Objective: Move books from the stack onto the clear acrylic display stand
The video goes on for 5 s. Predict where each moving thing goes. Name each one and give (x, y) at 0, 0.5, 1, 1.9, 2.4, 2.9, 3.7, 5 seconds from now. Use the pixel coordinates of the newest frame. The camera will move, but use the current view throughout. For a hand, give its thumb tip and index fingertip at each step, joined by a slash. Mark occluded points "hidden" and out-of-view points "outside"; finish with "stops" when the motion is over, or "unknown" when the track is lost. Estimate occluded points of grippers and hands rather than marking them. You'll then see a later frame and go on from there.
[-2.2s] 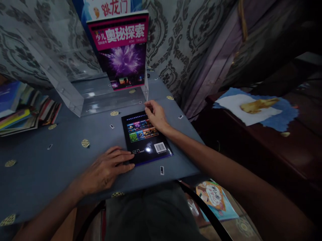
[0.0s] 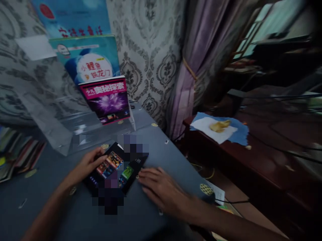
dark blue military and sports book: (116, 171) (110, 157) (115, 176) (115, 171) (112, 146) (116, 154) (116, 154) (123, 124)
left hand: (109, 155)/(104, 158) (92, 153)/(95, 144) (92, 174)/(95, 177) (93, 161)/(98, 156) (88, 153)/(91, 142) (97, 167)/(96, 154) (101, 165)/(95, 152) (107, 138)/(107, 134)
right hand: (143, 189)/(135, 182) (140, 160)/(133, 153) (138, 160)/(137, 165) (126, 160)/(127, 156) (129, 144)/(125, 139) (133, 151)/(128, 148) (131, 148)/(126, 147) unknown

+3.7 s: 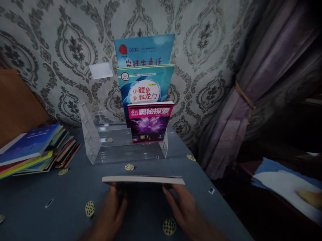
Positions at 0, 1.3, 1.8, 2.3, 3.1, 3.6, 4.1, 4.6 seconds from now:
dark blue military and sports book: (144, 186) (157, 150) (162, 159) (153, 147) (148, 118) (147, 123) stops
left hand: (124, 193)/(120, 172) (135, 159)/(135, 155) (134, 156)/(139, 155) (131, 145)/(133, 138) (131, 128)/(130, 132) (131, 129)/(130, 130) (132, 131)/(129, 132) (132, 132)/(129, 133)

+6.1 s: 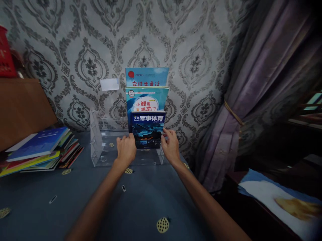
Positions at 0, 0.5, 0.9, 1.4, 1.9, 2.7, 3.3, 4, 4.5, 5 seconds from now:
thin blue booklet with white lettering: (40, 143) (40, 143) (40, 143) (40, 143) (38, 142) (39, 143) (41, 143) (48, 184) (72, 199) (88, 199)
left hand: (130, 141)/(131, 139) (129, 139)/(131, 139) (127, 141)/(130, 139) (119, 150)/(123, 143) (59, 149)/(51, 141) (40, 157)/(47, 152) (34, 159)/(46, 149) (67, 184)/(72, 180) (73, 185)/(69, 179) (79, 194)/(75, 185)
right hand: (163, 136)/(159, 128) (163, 135)/(160, 128) (163, 141)/(163, 132) (155, 162)/(152, 153) (150, 176)/(144, 173) (149, 176)/(144, 176) stops

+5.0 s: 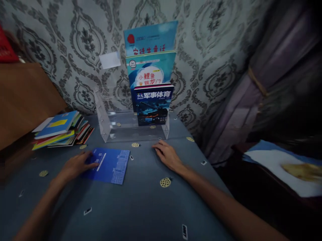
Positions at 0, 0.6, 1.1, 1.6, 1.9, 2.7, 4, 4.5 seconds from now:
thin blue booklet with white lettering: (106, 165) (116, 162) (110, 164) (107, 165) (110, 165) (142, 165) (150, 161) (151, 160)
left hand: (97, 161)/(94, 156) (134, 164)/(133, 161) (123, 159)/(122, 151) (115, 152)/(109, 145) (117, 152)/(111, 148) (139, 164)/(142, 160) (144, 156)/(145, 150) (145, 157)/(145, 150)
right hand: (157, 148)/(151, 148) (146, 160)/(141, 155) (137, 171)/(131, 160) (126, 167)/(122, 158) (124, 169)/(122, 159) (151, 177)/(150, 163) (158, 186)/(151, 171) (161, 182)/(153, 168)

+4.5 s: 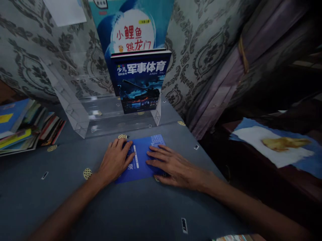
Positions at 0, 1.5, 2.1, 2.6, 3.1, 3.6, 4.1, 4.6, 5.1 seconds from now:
left hand: (133, 151)/(132, 143) (123, 153)/(121, 145) (123, 153)/(119, 145) (123, 153)/(120, 146) (141, 152)/(142, 143) (161, 151)/(164, 145) (162, 169)/(178, 171) (118, 146)/(126, 145) (110, 149)/(120, 148)
right hand: (154, 178)/(144, 163) (141, 157)/(141, 140) (141, 157)/(142, 141) (156, 151)/(152, 140) (167, 144)/(157, 134) (168, 142)/(159, 131) (163, 145)/(159, 131) (161, 147)/(155, 138) (122, 157)/(114, 154)

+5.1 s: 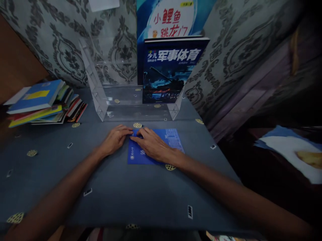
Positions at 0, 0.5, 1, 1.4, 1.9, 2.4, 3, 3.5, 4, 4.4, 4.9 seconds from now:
thin blue booklet with white lettering: (155, 146) (156, 147) (155, 147) (155, 146) (156, 147) (159, 164) (176, 154) (162, 154) (158, 153) (160, 153) (156, 154)
left hand: (126, 133)/(135, 134) (126, 134)/(134, 135) (127, 135)/(134, 135) (127, 135)/(135, 135) (139, 139)/(137, 130) (143, 139)/(139, 137) (140, 124)/(141, 126) (136, 138)/(140, 139) (140, 146)/(143, 139) (140, 145)/(143, 137) (155, 145)/(163, 139)
right hand: (137, 142)/(129, 139) (137, 161)/(126, 163) (155, 167)/(142, 164) (189, 165)/(172, 161) (164, 138)/(164, 126) (173, 141)/(171, 134) (195, 186)/(181, 182) (150, 167)/(143, 165) (142, 141)/(136, 131) (161, 132)/(155, 126) (166, 131)/(157, 128)

